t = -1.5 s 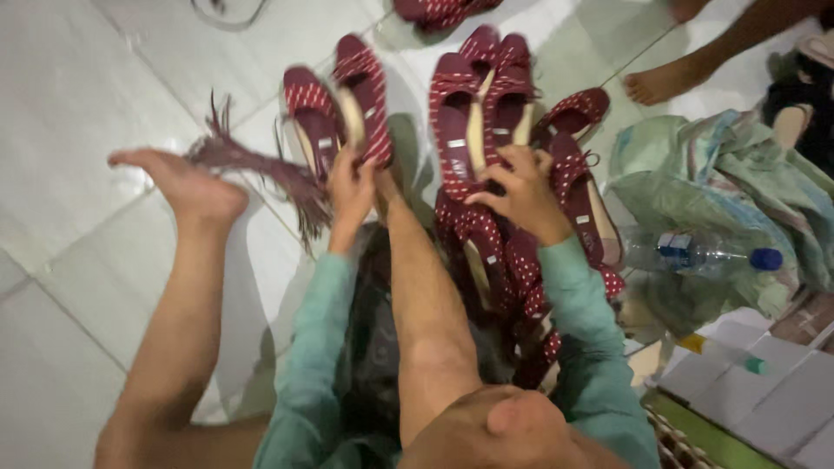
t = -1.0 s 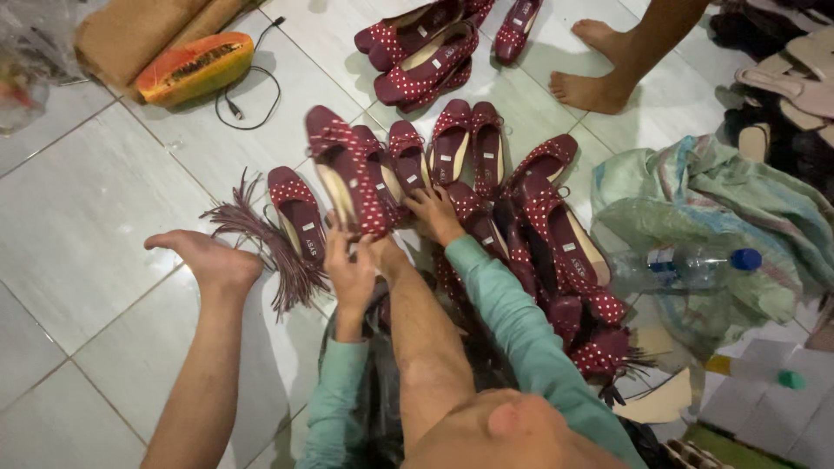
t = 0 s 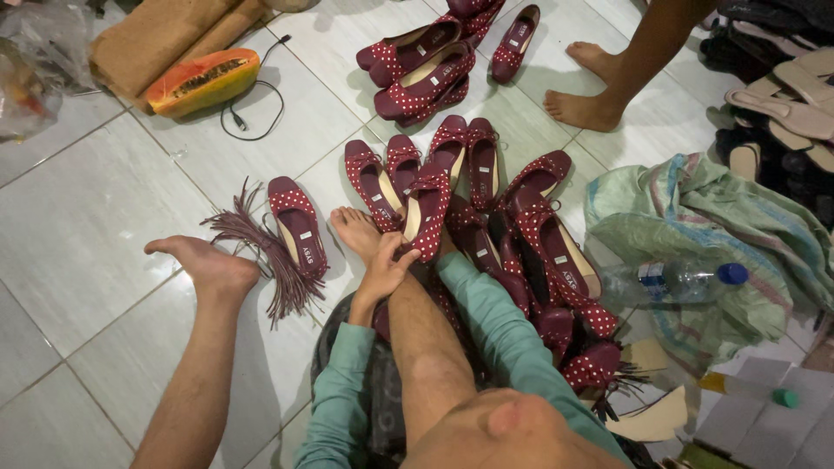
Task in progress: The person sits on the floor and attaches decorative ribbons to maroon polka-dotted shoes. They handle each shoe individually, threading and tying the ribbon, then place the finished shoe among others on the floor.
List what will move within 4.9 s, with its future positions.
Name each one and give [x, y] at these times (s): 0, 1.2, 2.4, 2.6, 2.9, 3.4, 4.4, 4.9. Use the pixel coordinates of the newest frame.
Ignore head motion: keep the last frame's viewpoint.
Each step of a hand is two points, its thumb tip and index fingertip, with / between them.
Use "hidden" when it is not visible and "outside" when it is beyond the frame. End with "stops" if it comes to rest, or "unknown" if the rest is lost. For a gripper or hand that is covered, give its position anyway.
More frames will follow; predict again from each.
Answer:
maroon polka-dot shoe: [426, 212] [433, 217] [419, 206] [391, 185] [384, 183] [397, 194] [401, 204] [399, 195]
maroon polka-dot shoe: [556, 250] [556, 250] [556, 250] [556, 250] [556, 250] [551, 219] [561, 175] [561, 175]
maroon polka-dot shoe: [511, 261] [511, 261] [511, 261] [511, 261] [511, 261] [511, 261] [525, 242] [619, 177]
left hand: [418, 251]/[410, 243] [422, 253]/[415, 239] [411, 241]/[403, 230] [397, 236]/[389, 237] [388, 236]/[379, 238] [389, 246]/[380, 243] [391, 253]/[383, 247] [390, 253]/[380, 246]
right hand: [399, 237]/[402, 203] [393, 234]/[397, 202] [408, 251]/[408, 223] [452, 232]/[453, 211] [472, 213]/[483, 192] [553, 236]/[566, 245] [520, 254]/[534, 253] [612, 189]/[614, 188]

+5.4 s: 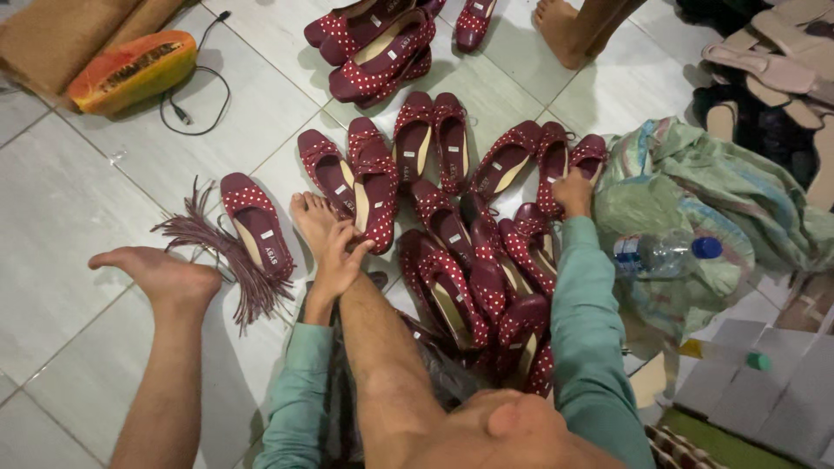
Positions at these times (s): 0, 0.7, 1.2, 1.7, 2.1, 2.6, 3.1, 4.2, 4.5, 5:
maroon polka-dot shoe: [375, 195] [381, 215] [422, 201] [547, 213] [574, 234] [566, 237] [541, 248] [561, 252] stops
maroon polka-dot shoe: [586, 159] [542, 138] [564, 181] hidden hidden hidden hidden hidden hidden hidden
maroon polka-dot shoe: [525, 257] [525, 257] [553, 265] [609, 227] [614, 226] [614, 226] [614, 226] hidden hidden hidden
maroon polka-dot shoe: [537, 232] [537, 232] [537, 232] [537, 232] [545, 258] [553, 285] [572, 259] [591, 249] stops
maroon polka-dot shoe: [481, 228] [481, 228] [481, 228] [481, 228] [481, 228] [481, 228] [481, 228] [488, 249] [499, 249] [526, 251]
maroon polka-dot shoe: [443, 224] [443, 224] [443, 224] [443, 224] [443, 224] [443, 224] [443, 224] [443, 224] [443, 224] [442, 242]
left hand: [371, 241]/[363, 235] [379, 256]/[368, 248] [394, 254]/[386, 245] [497, 256]/[493, 240] [523, 270]/[524, 252] [520, 280]/[516, 263] [524, 295]/[527, 276] [473, 326]/[482, 300] [471, 327]/[485, 299] [456, 299]/[476, 253]
right hand: [556, 168]/[569, 159] [517, 144]/[528, 132] [541, 300]/[559, 276] [594, 261]/[600, 249] [566, 256]/[584, 242] [569, 273]/[572, 248] [588, 237]/[597, 225] [496, 284]/[493, 289] [515, 282]/[518, 279] [536, 279]/[539, 276]

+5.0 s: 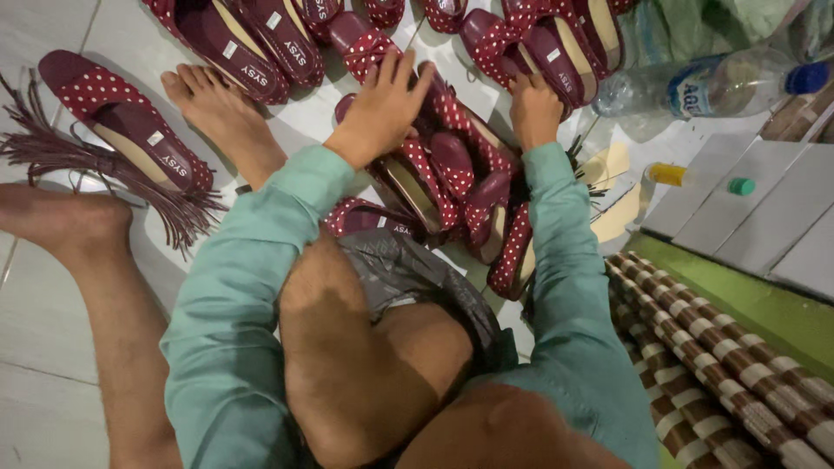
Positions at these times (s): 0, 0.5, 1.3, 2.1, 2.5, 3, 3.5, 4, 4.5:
maroon polka-dot shoe: [502, 55] [510, 78] stops
maroon polka-dot shoe: [472, 130] [470, 96] [457, 84] stops
maroon polka-dot shoe: [371, 59] [398, 65] [417, 65] [581, 77] [619, 179] [646, 174] stops
maroon polka-dot shoe: [417, 180] [417, 180] [404, 172] [385, 148] [393, 135] [412, 134] [489, 78] [484, 102] [503, 162]
maroon polka-dot shoe: [513, 250] [513, 250] [513, 250] [513, 250] [513, 250] [513, 250] [540, 209] [600, 164] [608, 187]
left hand: [413, 134]/[429, 63] [422, 132]/[405, 99] [383, 159]/[398, 132] [329, 128]/[337, 101] [330, 97]/[335, 76] [350, 74]/[352, 50] [379, 19]/[365, 34] [406, 48]/[393, 32] [476, 138]/[468, 102]
right hand: [514, 82]/[517, 77] [484, 134]/[490, 113] [470, 96]/[472, 83] [610, 108]/[615, 99] [624, 214]/[633, 212] [600, 188]/[621, 179] [534, 215]/[546, 206] [618, 175]/[620, 167] [512, 212]/[522, 198]

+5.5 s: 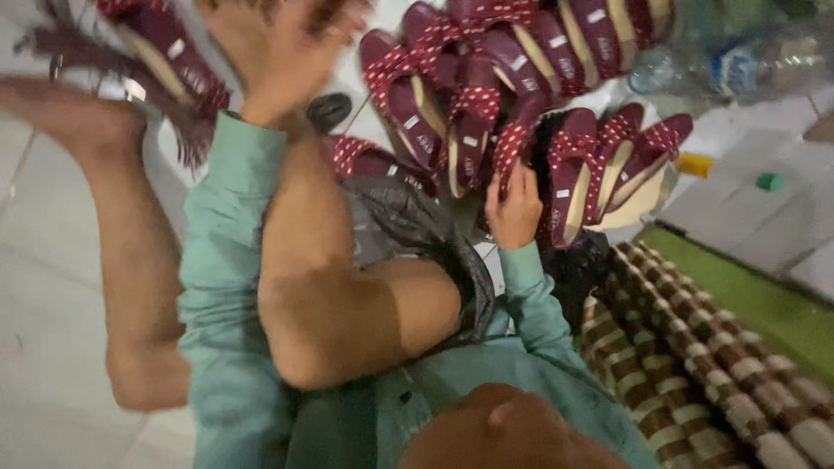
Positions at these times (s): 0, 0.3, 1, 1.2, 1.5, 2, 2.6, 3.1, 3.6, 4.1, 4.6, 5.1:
bundle of maroon ribbons: [130, 76] [130, 76] [137, 69] [147, 71] [160, 108] [139, 78] [162, 109] [159, 100] [185, 150] [186, 205] [214, 188] [230, 212]
single maroon ribbon: hidden hidden hidden hidden hidden hidden hidden hidden [196, 18] [175, 71] [155, 39] [223, 20]
maroon polka-dot shoe: [517, 141] [476, 180] [523, 128] stops
left hand: [341, 32]/[346, 21] [266, 230]/[264, 227] [188, 77]/[163, 62] [197, 79]/[161, 61] [208, 133]/[185, 129] [226, 122]/[202, 106] [174, 82]/[162, 67] [198, 89]/[178, 74] [223, 148]/[220, 147] [223, 197]/[215, 192] [248, 185]/[241, 190] [253, 207]/[239, 215]
right hand: [493, 174]/[507, 153] [461, 164]/[482, 135] [210, 115]/[184, 82] [191, 89]/[199, 48] [205, 76]/outside [178, 87]/[187, 71] [191, 99]/[180, 83] [187, 64]/[190, 51] [205, 62]/[211, 50] [188, 95]/[189, 89] [168, 82]/[161, 79] [205, 2]/outside

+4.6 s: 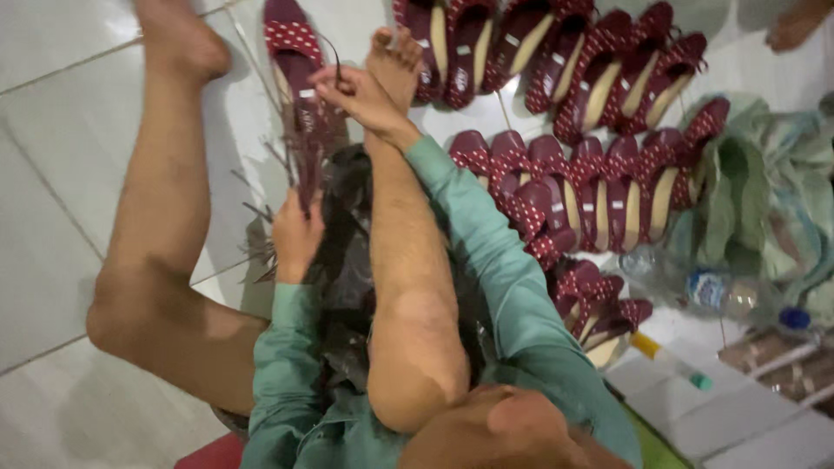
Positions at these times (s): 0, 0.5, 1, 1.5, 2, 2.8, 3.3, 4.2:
maroon polka-dot shoe: [297, 63] [297, 63] [297, 63] [245, 100] [347, 263] [345, 468] [342, 421] [370, 437]
bundle of maroon ribbons: [305, 182] [280, 204] [185, 273] stops
single maroon ribbon: [334, 59] [382, 75] [361, 86] [378, 154] [408, 268] outside outside outside
left hand: [318, 193]/[306, 193] [292, 210]/[271, 209] [287, 112]/[251, 105] [223, 103]/[202, 90] [291, 270]/[252, 267] outside/[322, 465] [324, 458]/[321, 417] outside
right hand: [321, 90]/[311, 82] [382, 60]/[383, 45] [353, 103]/[361, 103] [387, 147]/[368, 131] [351, 273]/[350, 219] outside/[366, 444] outside outside

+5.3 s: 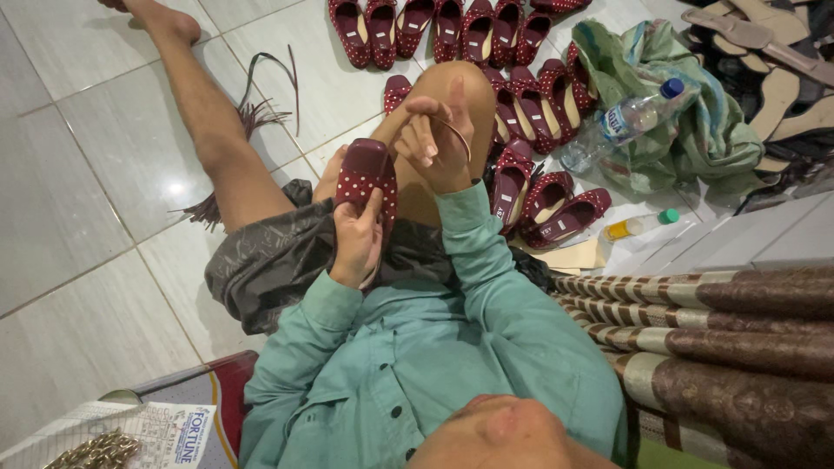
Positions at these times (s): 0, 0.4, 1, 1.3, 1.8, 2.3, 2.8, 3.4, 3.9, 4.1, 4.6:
maroon polka-dot shoe: [366, 189] [366, 188] [364, 188] [363, 188] [357, 187] [337, 180] [340, 182] [348, 183] [355, 183] [350, 183] [349, 180]
single maroon ribbon: [452, 129] [451, 128] [436, 99] [421, 98] [419, 104] [369, 100] [369, 97] [367, 105] [316, 163] [285, 179] [296, 162]
left hand: [377, 192]/[379, 177] [377, 192]/[378, 179] [374, 191]/[377, 179] [375, 191]/[377, 179] [367, 187]/[370, 182] [349, 183]/[354, 181] [351, 182]/[353, 176] [337, 192]/[361, 185] [345, 192]/[356, 190] [347, 194]/[353, 186] [346, 189]/[352, 184]
right hand: [464, 84]/[409, 105] [465, 89]/[419, 110] [469, 81]/[405, 60] [464, 83]/[401, 64] [456, 101]/[396, 80] [356, 184]/[365, 165] [361, 175]/[362, 166] [360, 188]/[364, 172] [365, 204]/[376, 194] [366, 212]/[371, 199] [365, 218]/[365, 205]

